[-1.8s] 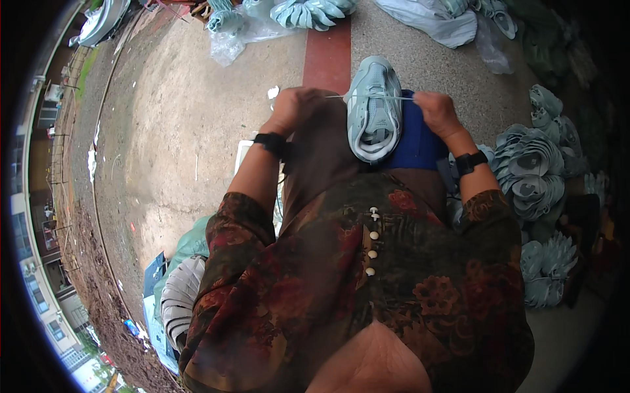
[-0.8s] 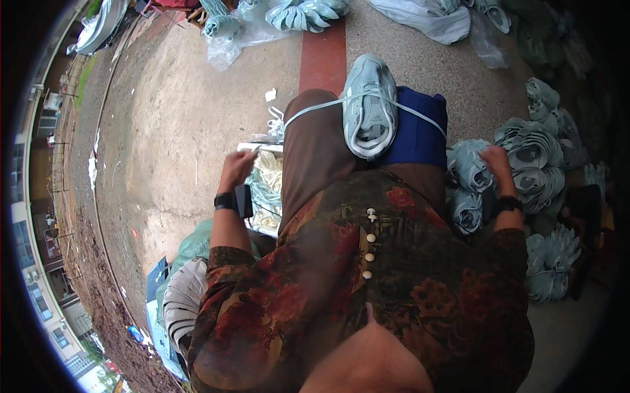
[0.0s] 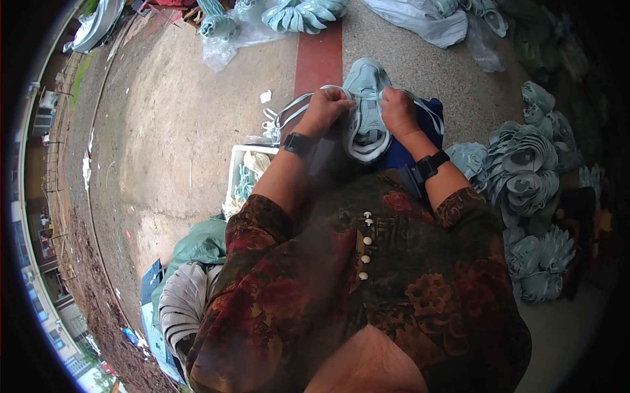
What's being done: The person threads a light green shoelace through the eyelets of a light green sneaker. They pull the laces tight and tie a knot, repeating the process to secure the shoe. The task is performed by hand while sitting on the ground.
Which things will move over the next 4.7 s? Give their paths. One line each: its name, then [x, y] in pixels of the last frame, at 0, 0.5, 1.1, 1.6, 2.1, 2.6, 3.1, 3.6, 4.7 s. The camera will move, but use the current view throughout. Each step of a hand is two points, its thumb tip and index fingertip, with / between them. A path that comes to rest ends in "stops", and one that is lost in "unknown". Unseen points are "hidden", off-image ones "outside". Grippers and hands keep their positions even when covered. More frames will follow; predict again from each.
left hand: [352, 101]/[349, 105] [350, 97]/[347, 102] [353, 101]/[349, 103] [364, 106]/[355, 104] [353, 107]/[353, 104] [363, 111]/[365, 101] [371, 109]/[372, 107] [363, 120]/[363, 118] [353, 108]/[348, 108]
right hand: [381, 99]/[389, 101] [379, 103]/[384, 101] [384, 104]/[386, 106] [370, 100]/[367, 100] [365, 104]/[367, 104] [390, 124]/[394, 127] [386, 105]/[387, 105] [386, 107]/[384, 103] [373, 88]/[377, 91]

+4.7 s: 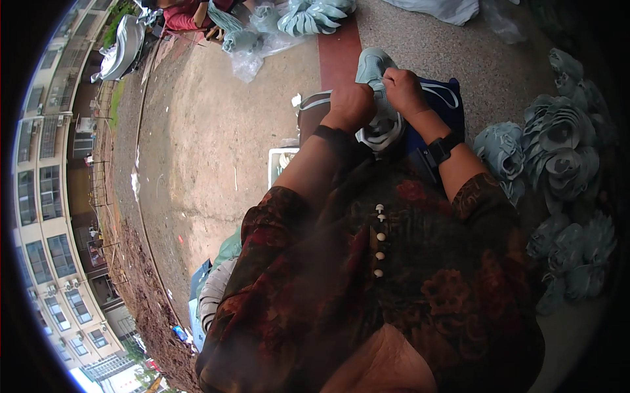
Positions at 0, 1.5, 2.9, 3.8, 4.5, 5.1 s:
light green shoelace: [377, 86] [390, 89] [365, 92] [373, 93] [377, 92] [439, 91]
left hand: [366, 101]/[363, 102] [384, 96]/[385, 95] [336, 81]/[335, 86] [368, 99]/[365, 94] [368, 105]/[370, 98] [374, 103]/[367, 98]
right hand: [382, 78]/[387, 81] [398, 76]/[397, 80] [386, 90]/[387, 93] [382, 93]/[382, 89] [386, 99]/[383, 92] [383, 102]/[382, 93]

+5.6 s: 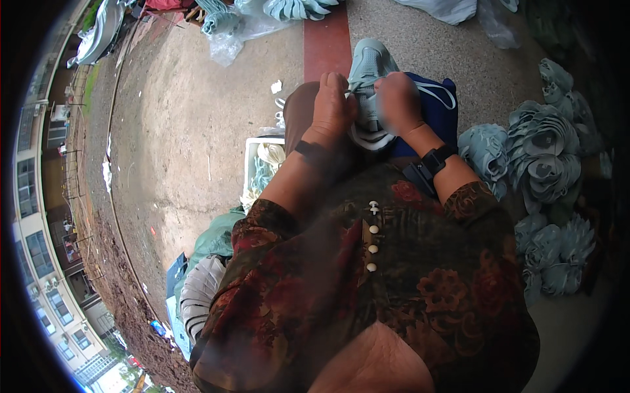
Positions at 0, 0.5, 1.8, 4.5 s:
left hand: [350, 96]/[347, 82] [353, 92]/[360, 89] [343, 88]/[341, 89] [361, 85]/[356, 90]
right hand: [382, 90]/[377, 85] [384, 90]/[379, 86] [392, 76]/[399, 80] [388, 82]/[398, 90]

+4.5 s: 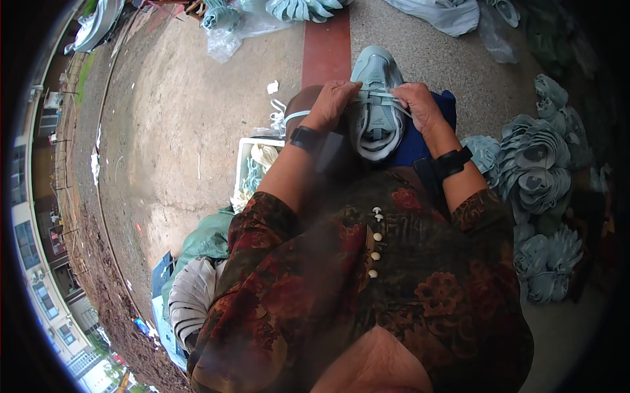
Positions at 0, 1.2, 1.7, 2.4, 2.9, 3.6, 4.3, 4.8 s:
left hand: [366, 92]/[360, 97] [352, 93]/[342, 92] [316, 101]/[314, 103] [366, 93]/[364, 94] [375, 105]/[360, 101] [358, 105]/[350, 92] [365, 99]/[358, 96] [368, 100]/[363, 95]
right hand: [392, 91]/[401, 100] [408, 96]/[409, 88] [461, 119]/[463, 117] [389, 120]/[393, 99] [405, 108]/[413, 109] [393, 113]/[398, 96] [387, 94]/[389, 92] [388, 95]/[388, 94]

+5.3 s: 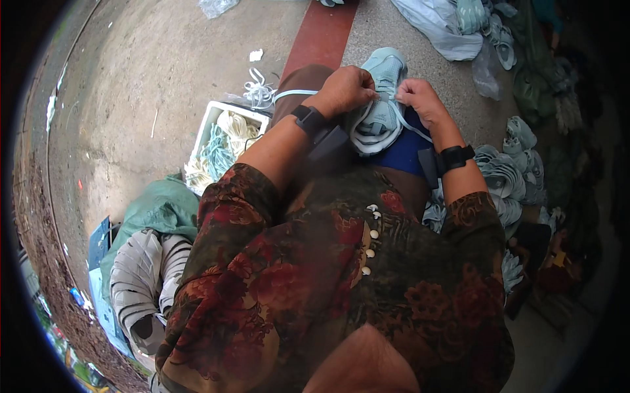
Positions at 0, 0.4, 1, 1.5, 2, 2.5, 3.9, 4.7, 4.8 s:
left hand: [373, 96]/[368, 91] [374, 95]/[368, 92] [373, 92]/[367, 89] [362, 92]/[354, 87] [327, 91]/[322, 83] [336, 88]/[328, 84] stops

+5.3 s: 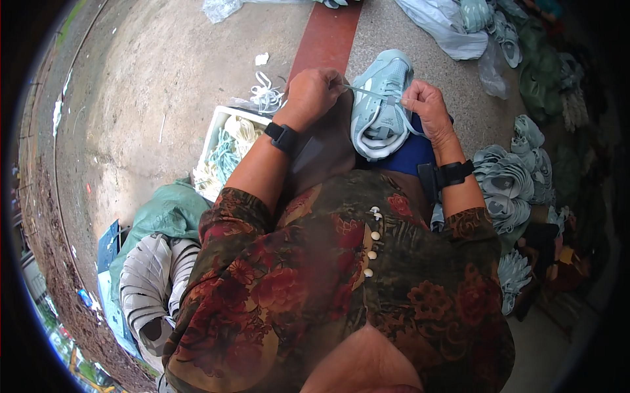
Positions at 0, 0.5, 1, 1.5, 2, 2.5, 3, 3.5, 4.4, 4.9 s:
left hand: [338, 88]/[339, 85] [336, 84]/[334, 82] [289, 75]/[284, 77] [290, 99]/[289, 92] [279, 96]/[280, 90] [208, 132]/[208, 130] [227, 151]/[222, 158] [359, 111]/[353, 110] [368, 92]/[365, 97] [371, 100]/[363, 99]
right hand: [403, 101]/[414, 104] [404, 98]/[412, 101] [402, 114]/[406, 102] [405, 138]/[410, 130] [433, 122]/[435, 118] [468, 165]/[467, 165] [465, 207]/[466, 208] [412, 118]/[413, 123] [396, 105]/[404, 108] [402, 112]/[405, 108]

